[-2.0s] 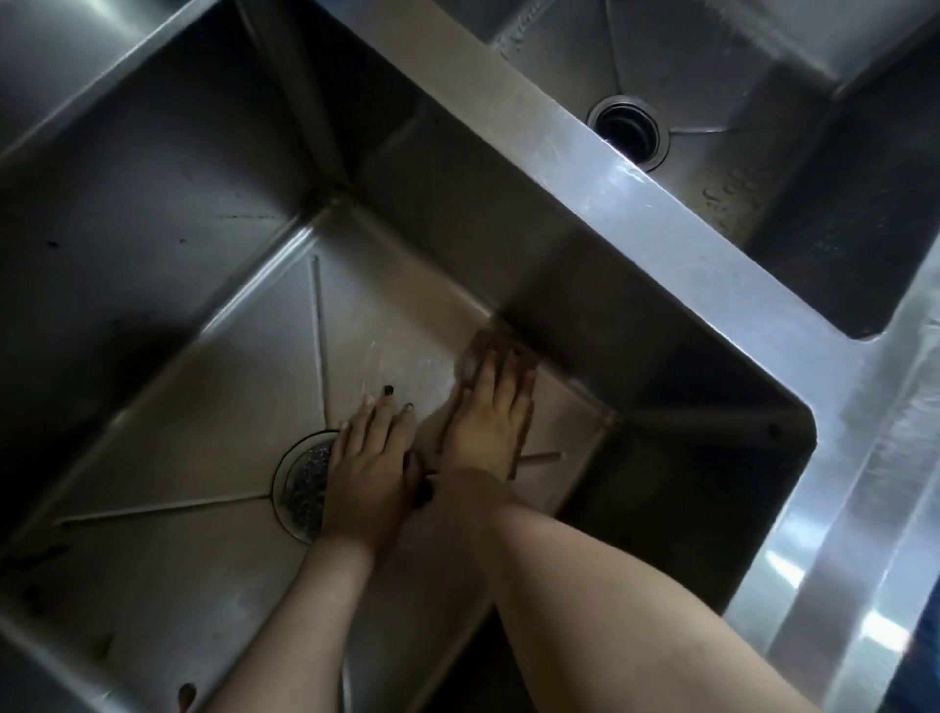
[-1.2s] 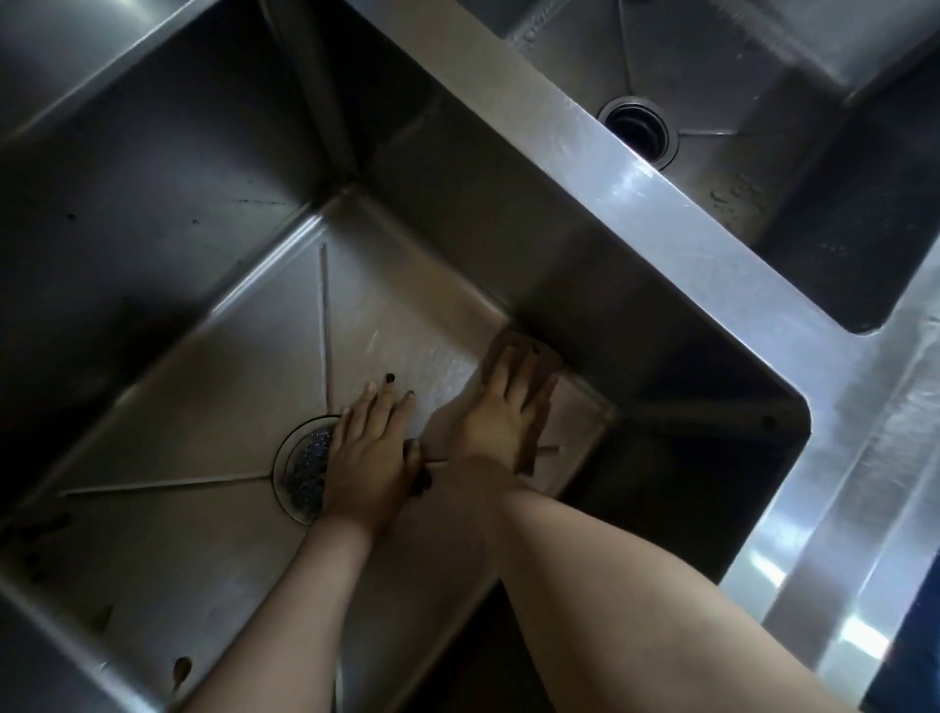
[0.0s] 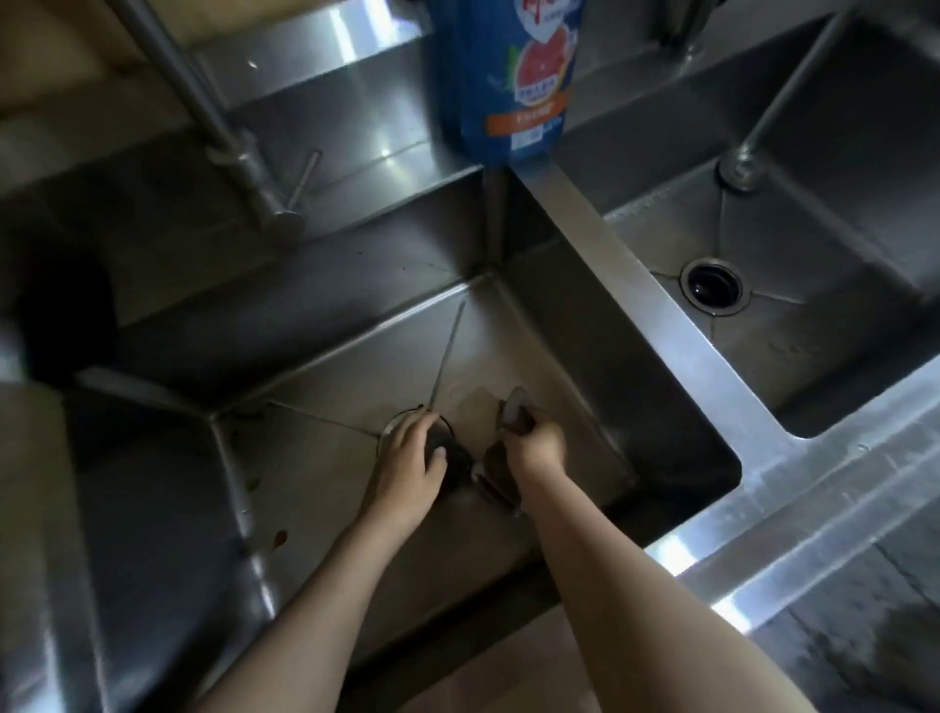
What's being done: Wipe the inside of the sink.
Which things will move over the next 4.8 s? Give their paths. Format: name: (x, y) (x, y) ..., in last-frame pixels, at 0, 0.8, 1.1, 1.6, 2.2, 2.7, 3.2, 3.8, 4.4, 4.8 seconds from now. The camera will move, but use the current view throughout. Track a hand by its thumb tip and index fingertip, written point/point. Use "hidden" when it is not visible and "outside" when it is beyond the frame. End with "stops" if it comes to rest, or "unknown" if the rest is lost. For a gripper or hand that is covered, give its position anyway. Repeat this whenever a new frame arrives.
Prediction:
grey cleaning cloth: (505, 445) (439, 581) (360, 624) (214, 599) (210, 542) (212, 487) (242, 446) (248, 433) (267, 480) (246, 433)
left hand: (438, 444)/(434, 409) (305, 681)/(261, 636) outside/(131, 705) outside outside (38, 417)/(12, 371) (32, 420)/(14, 374) (36, 415)/(29, 375) stops
right hand: (503, 427)/(510, 413) (414, 555)/(413, 491) (329, 598)/(329, 528) (183, 568)/(192, 498) (199, 529)/(201, 481) (199, 471)/(207, 438) (234, 447)/(236, 416) (227, 435)/(219, 405) (261, 500)/(246, 467) (227, 438)/(222, 407)

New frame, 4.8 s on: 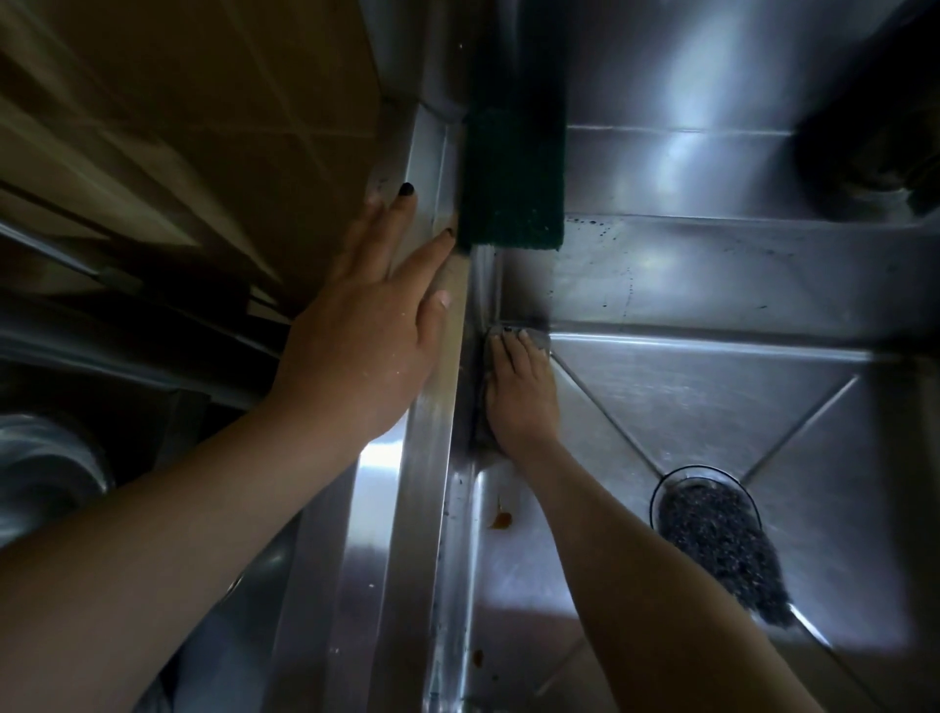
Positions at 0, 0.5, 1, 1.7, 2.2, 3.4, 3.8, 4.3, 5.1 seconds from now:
grey cleaning cloth: (511, 375) (512, 436) (503, 386) (502, 380) (501, 457) (516, 451) (510, 533) (509, 453) (502, 485)
left hand: (441, 280)/(445, 216) (441, 280)/(445, 216) (438, 281)/(445, 217) (437, 282)/(444, 219) (439, 280)/(444, 219) (429, 279)/(437, 268) (436, 477)/(427, 382) (434, 470)/(429, 379) (440, 467)/(430, 376)
right hand: (492, 370)/(500, 331) (501, 422)/(515, 392) (495, 374)/(506, 341) (493, 368)/(504, 330) (486, 465)/(497, 429) (513, 429)/(512, 391) (496, 526)/(509, 473) (490, 438)/(505, 397) (483, 503)/(494, 456)

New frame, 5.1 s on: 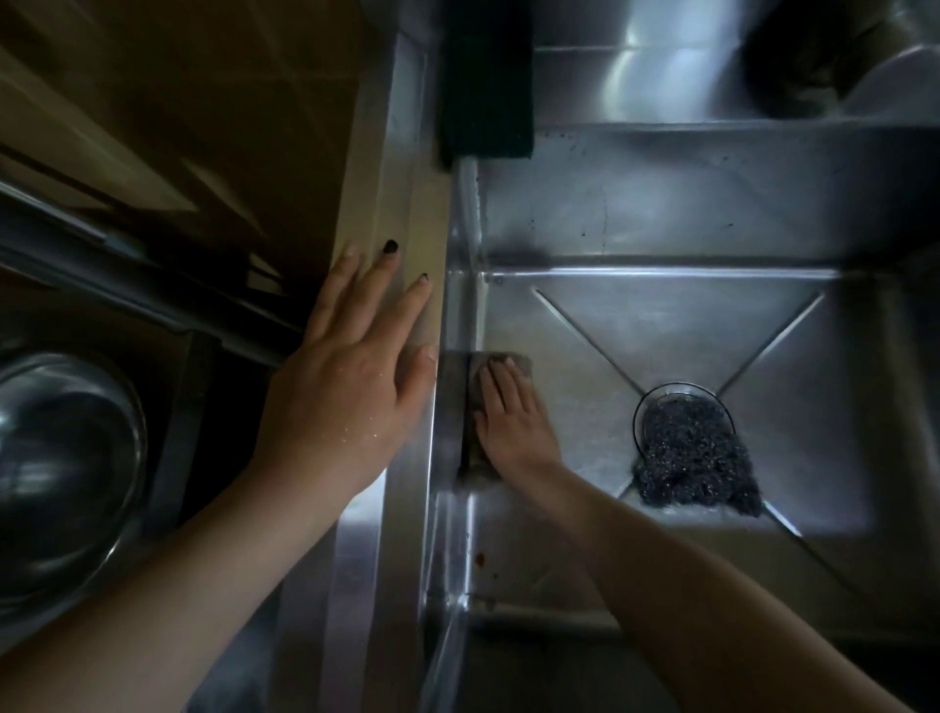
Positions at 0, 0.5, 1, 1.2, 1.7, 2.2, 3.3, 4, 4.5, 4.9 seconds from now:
grey cleaning cloth: (496, 412) (497, 474) (494, 407) (495, 391) (518, 447) (524, 500) (499, 460) (495, 527) (500, 519) (502, 469)
left hand: (432, 339)/(420, 268) (428, 338)/(422, 263) (416, 334)/(415, 267) (412, 330)/(414, 265) (388, 331)/(409, 300) (407, 485)/(426, 415) (392, 501)/(414, 431) stops
right hand: (480, 428)/(488, 386) (477, 483)/(488, 430) (478, 401)/(487, 356) (479, 387)/(488, 344) (510, 466)/(507, 401) (514, 497)/(505, 453) (477, 495)/(482, 416) (477, 582)/(477, 492) (482, 570)/(479, 485) (482, 521)/(486, 429)

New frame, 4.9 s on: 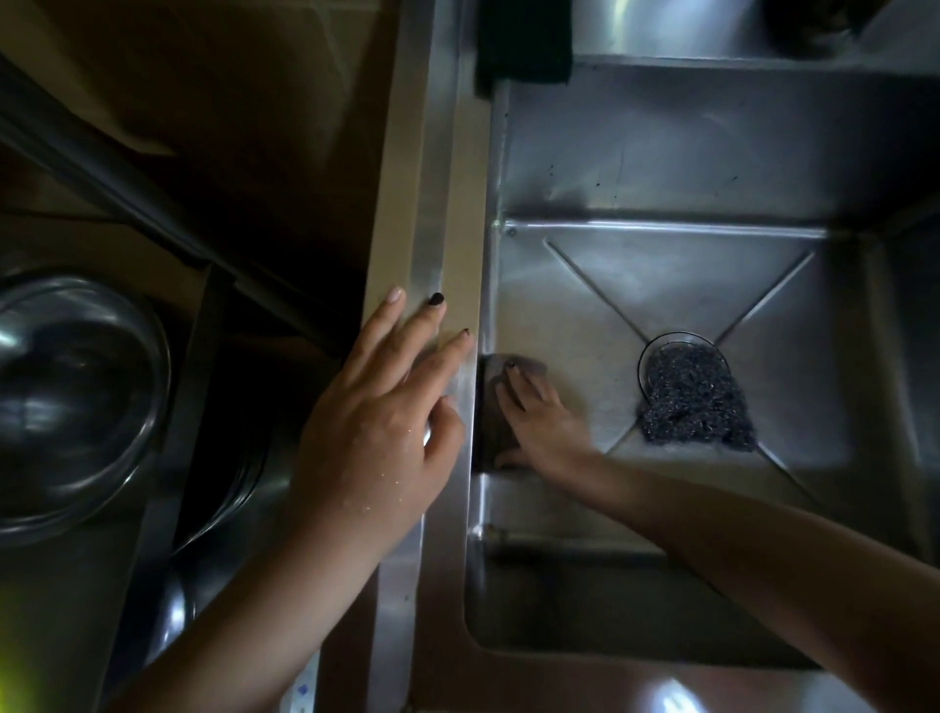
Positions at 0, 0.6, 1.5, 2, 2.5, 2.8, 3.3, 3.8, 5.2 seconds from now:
grey cleaning cloth: (513, 410) (520, 444) (528, 435) (552, 337) (495, 192) (484, 183) (480, 225) (489, 157) (483, 261)
left hand: (440, 388)/(459, 329) (445, 389)/(460, 332) (450, 387)/(449, 320) (453, 288)/(463, 193) (467, 81)/(471, 36) stops
right hand: (494, 459)/(498, 374) (511, 491)/(512, 412) (530, 433)/(503, 387) (549, 315)/(554, 277) (498, 163)/(504, 115) (498, 142)/(508, 107) (490, 182)/(502, 159) (498, 143)/(503, 104) (491, 234)/(497, 213)

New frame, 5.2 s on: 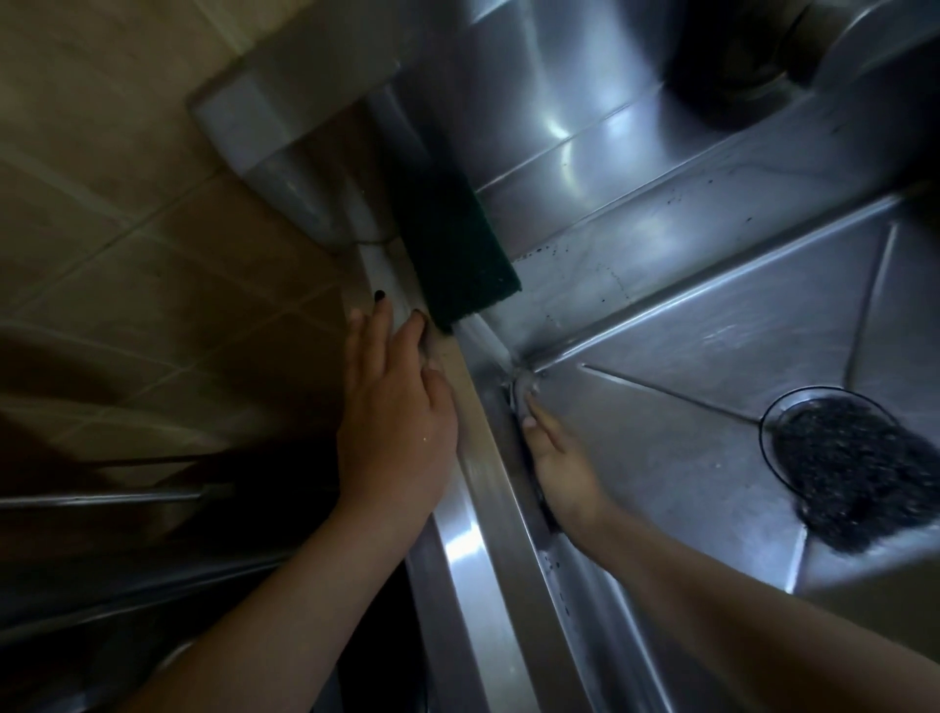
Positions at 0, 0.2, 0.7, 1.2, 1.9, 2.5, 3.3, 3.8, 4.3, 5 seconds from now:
grey cleaning cloth: (530, 441) (511, 426) (505, 393) (538, 447) (490, 426) (535, 440) (586, 488) (631, 563) (578, 610) (567, 560)
left hand: (427, 351)/(417, 299) (425, 350)/(415, 296) (426, 353)/(414, 298) (423, 352)/(414, 300) (423, 349)/(414, 297) (422, 350)/(414, 299) (423, 348)/(415, 301) (443, 466)/(455, 428) (527, 588)/(483, 496) (532, 585)/(485, 492)
right hand: (524, 414)/(519, 384) (504, 404)/(497, 357) (497, 375)/(496, 339) (532, 416)/(522, 397) (497, 425)/(475, 366) (522, 418)/(519, 390) (568, 441)/(543, 426) (606, 504)/(575, 483) (557, 610)/(555, 539) (546, 534)/(543, 479)

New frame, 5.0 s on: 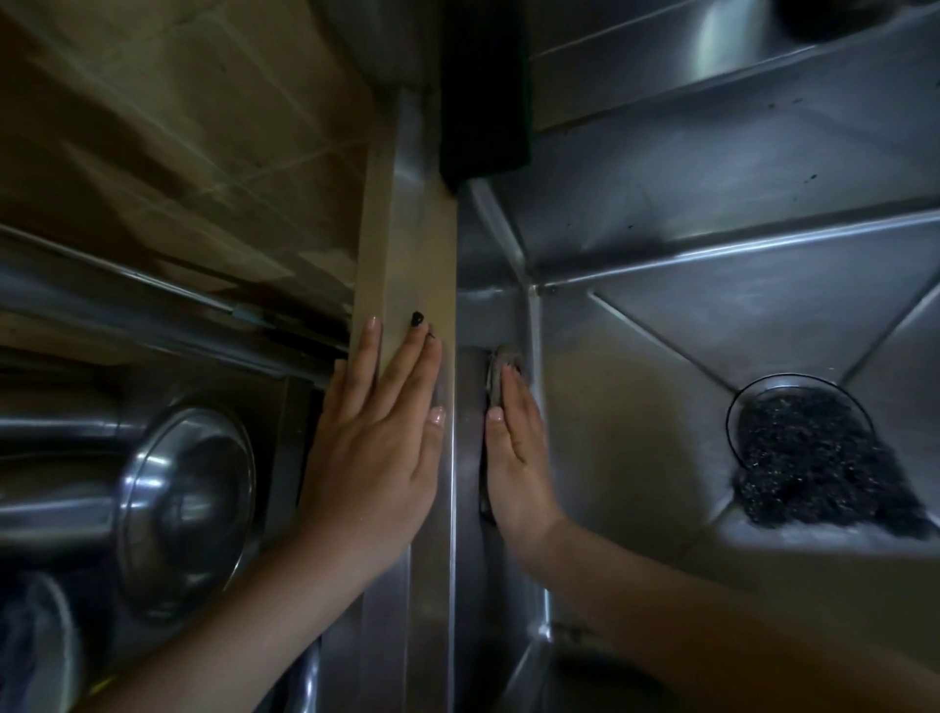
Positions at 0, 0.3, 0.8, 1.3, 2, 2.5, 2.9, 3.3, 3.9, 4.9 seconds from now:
grey cleaning cloth: (496, 429) (526, 440) (490, 467) (494, 391) (499, 475) (479, 372) (530, 431) (537, 476) (507, 614) (547, 578)
left hand: (438, 403)/(431, 324) (439, 401)/(433, 326) (437, 398)/(432, 327) (437, 399)/(432, 328) (434, 396)/(431, 330) (435, 392)/(430, 327) (435, 393)/(432, 329) (433, 393)/(432, 329) (428, 447)/(438, 406) (417, 538)/(428, 463)
right hand: (487, 403)/(502, 358) (517, 424)/(528, 386) (479, 464)/(493, 405) (488, 397)/(499, 342) (481, 483)/(494, 424) (473, 383)/(483, 318) (519, 428)/(530, 383) (527, 443)/(524, 407) (486, 591)/(482, 528) (520, 588)/(533, 524)

